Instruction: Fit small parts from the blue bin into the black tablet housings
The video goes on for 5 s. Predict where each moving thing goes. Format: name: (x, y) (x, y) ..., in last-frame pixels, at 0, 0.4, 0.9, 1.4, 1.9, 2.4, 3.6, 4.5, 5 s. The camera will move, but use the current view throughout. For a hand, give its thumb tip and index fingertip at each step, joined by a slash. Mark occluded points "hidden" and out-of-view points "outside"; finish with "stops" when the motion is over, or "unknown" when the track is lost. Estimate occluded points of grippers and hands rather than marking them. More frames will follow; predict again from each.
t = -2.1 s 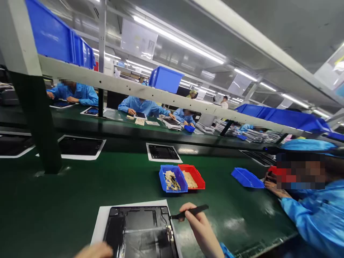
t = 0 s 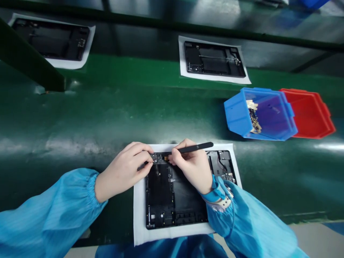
black tweezers: (191, 148) (191, 148) (191, 148) (191, 149) (194, 151) (193, 151) (166, 178) (175, 185) (175, 164)
left hand: (150, 161)/(151, 164) (150, 161)/(151, 163) (150, 160)/(151, 163) (152, 161)/(155, 159) (149, 163)/(159, 155) (150, 163)/(159, 157) (147, 170)/(155, 159) (151, 170)/(160, 157) (153, 168)/(165, 157)
right hand: (171, 149)/(175, 153) (171, 149)/(174, 153) (170, 149)/(174, 154) (170, 149)/(172, 153) (175, 149)/(177, 155) (176, 149)/(178, 155) (164, 170)/(165, 172) (163, 170)/(165, 164) (173, 160)/(171, 159)

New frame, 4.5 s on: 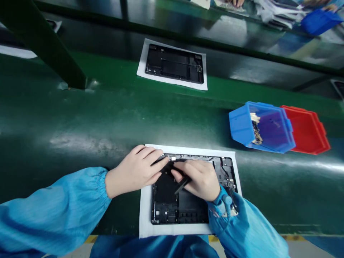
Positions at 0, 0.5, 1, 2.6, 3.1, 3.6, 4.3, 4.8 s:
black tweezers: (182, 186) (181, 166) (232, 176) (323, 37) outside hidden (267, 112) (322, 122)
black tablet housing on white sheet: (190, 189) (190, 189) (190, 189) (293, 49) (257, 71) stops
left hand: (159, 170)/(168, 158) (160, 168)/(173, 159) (176, 153)/(179, 143) (154, 104)/(158, 97) (154, 103)/(158, 98) (162, 115)/(162, 117) (161, 129)/(163, 130) (169, 134)/(172, 134)
right hand: (171, 171)/(172, 166) (179, 163)/(177, 162) (236, 175)/(226, 169) (305, 40)/(306, 53) unknown

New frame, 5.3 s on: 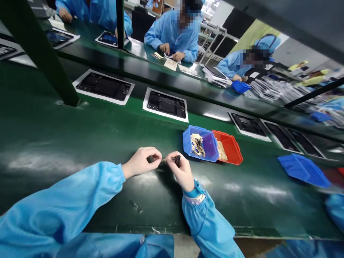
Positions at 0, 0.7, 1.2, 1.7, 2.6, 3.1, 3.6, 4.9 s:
black tweezers: (177, 160) (178, 165) (238, 155) (218, 159) (174, 168) (198, 173) hidden (178, 166)
small circuit board with flex cable: (163, 160) (161, 161) (164, 170) (164, 168) (162, 165) hidden hidden (150, 161)
left hand: (158, 159)/(160, 161) (160, 160)/(162, 163) (160, 168)/(162, 170) (160, 168)/(161, 167) (159, 162)/(161, 163) (158, 145)/(160, 148) (227, 143)/(227, 145) (144, 159)/(143, 166)
right hand: (168, 157)/(168, 160) (168, 159)/(163, 159) (228, 149)/(228, 151) unknown

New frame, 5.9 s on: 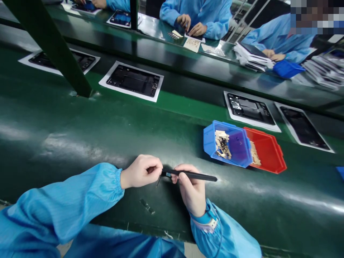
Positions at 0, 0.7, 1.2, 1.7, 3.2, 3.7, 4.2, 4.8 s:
black tweezers: (191, 175) (194, 168) (184, 170) (184, 173) (183, 175) hidden hidden (183, 177)
small circuit board with flex cable: (164, 174) (171, 166) (167, 172) (169, 178) (166, 186) hidden hidden (166, 188)
left hand: (158, 167)/(156, 175) (153, 146)/(151, 155) (167, 162)/(166, 161) (174, 186)/(162, 172) (171, 186)/(159, 178) stops
right hand: (180, 172)/(175, 168) (184, 164)/(181, 162) (184, 170)/(178, 166) (184, 172)/(177, 173) (184, 173)/(174, 176) unknown

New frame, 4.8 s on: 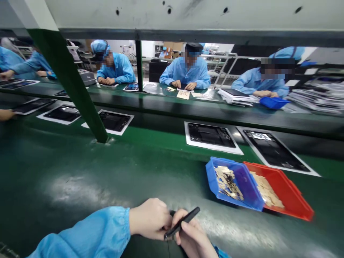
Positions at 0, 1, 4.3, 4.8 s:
black tweezers: (182, 223) (182, 226) hidden (198, 213)
black tablet housing on white sheet: (274, 150) (274, 150) hidden outside
left hand: (175, 238)/(161, 229) (175, 239)/(164, 233) outside/(178, 219) outside/(100, 237)

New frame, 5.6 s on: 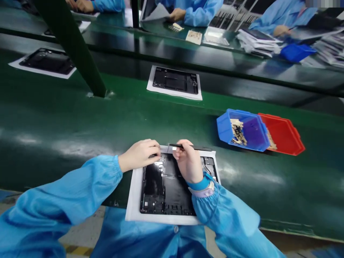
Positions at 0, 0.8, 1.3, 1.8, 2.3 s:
black tweezers: (184, 146) (183, 154) stops
small circuit board with flex cable: (171, 148) (155, 155) stops
left hand: (161, 157)/(160, 156) (149, 155)/(149, 159) (149, 155)/(149, 160) (149, 156)/(149, 159) (148, 156)/(152, 156)
right hand: (180, 140)/(177, 143) (166, 151)/(169, 155) stops

